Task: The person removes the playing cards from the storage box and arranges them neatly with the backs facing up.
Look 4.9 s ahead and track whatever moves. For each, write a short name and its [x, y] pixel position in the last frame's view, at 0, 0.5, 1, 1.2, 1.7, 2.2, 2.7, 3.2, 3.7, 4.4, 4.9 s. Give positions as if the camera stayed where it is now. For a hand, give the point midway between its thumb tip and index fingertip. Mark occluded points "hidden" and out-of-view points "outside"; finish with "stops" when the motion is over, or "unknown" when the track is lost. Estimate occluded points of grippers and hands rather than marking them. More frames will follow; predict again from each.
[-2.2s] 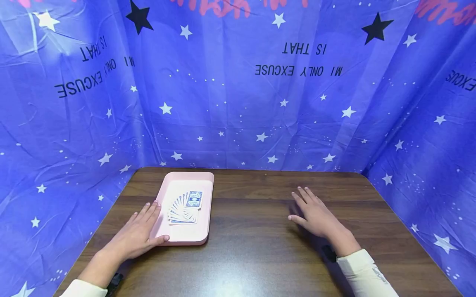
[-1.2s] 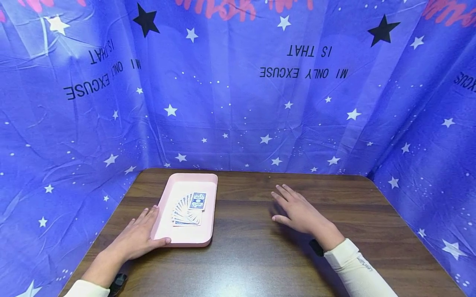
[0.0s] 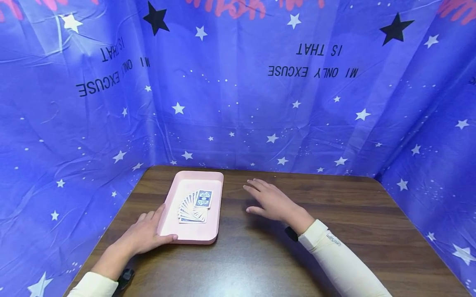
right hand: [245, 199] [229, 196] [221, 190] [217, 191] [207, 191] [201, 196] [199, 199] stops

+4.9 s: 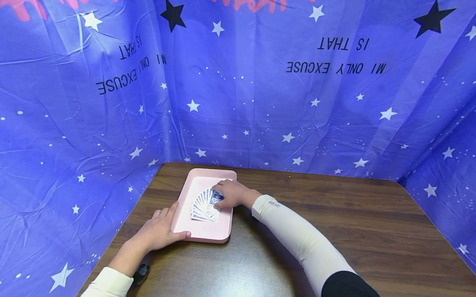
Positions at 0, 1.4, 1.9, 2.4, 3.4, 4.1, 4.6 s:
blue-backed playing card: [217, 196] [223, 189] [235, 185] [244, 186] [247, 189] stops
right hand: [212, 198] [219, 190] [230, 187] [240, 187] [244, 192] stops

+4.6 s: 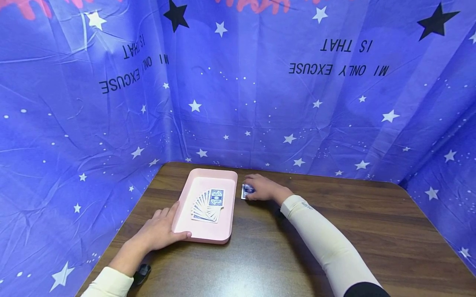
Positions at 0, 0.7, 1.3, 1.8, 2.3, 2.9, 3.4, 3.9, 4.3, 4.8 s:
right hand: [244, 191] [232, 185] [221, 192] [215, 198] [213, 200] [213, 200] [213, 199] [213, 199] [214, 197] [216, 195]

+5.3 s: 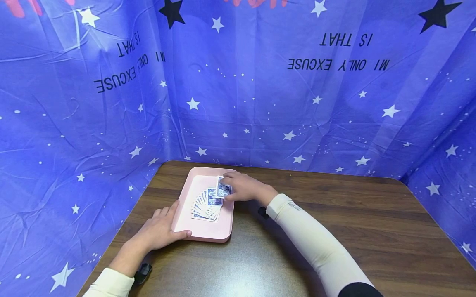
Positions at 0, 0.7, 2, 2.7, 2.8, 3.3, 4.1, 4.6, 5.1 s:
blue-backed playing card: [224, 188] [242, 185] [268, 189] stops
right hand: [221, 191] [239, 188] [267, 193] [268, 194] unknown

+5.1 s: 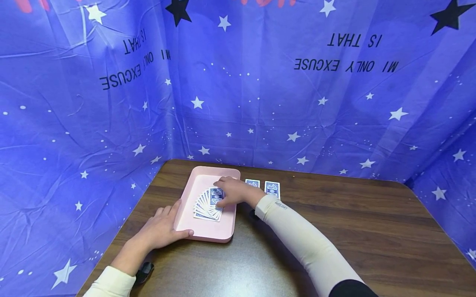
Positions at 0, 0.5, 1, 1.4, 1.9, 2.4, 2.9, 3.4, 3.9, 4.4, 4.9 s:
blue-backed playing card: [216, 196] [216, 196] [216, 196] [217, 196] [217, 196] [217, 195] [217, 195] [218, 194] [227, 192] [245, 190] [262, 190]
right hand: [214, 196] [214, 196] [215, 197] [215, 196] [216, 197] [215, 196] [215, 195] [216, 194] [225, 192] [242, 190] [261, 190]

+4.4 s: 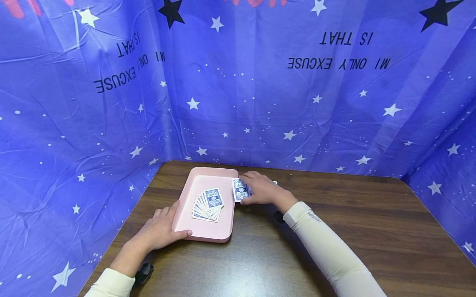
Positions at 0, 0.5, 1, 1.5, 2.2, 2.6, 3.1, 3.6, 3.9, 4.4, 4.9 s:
blue-backed playing card: [242, 190] [259, 189] [274, 190] [289, 192] stops
right hand: [240, 190] [259, 189] unknown

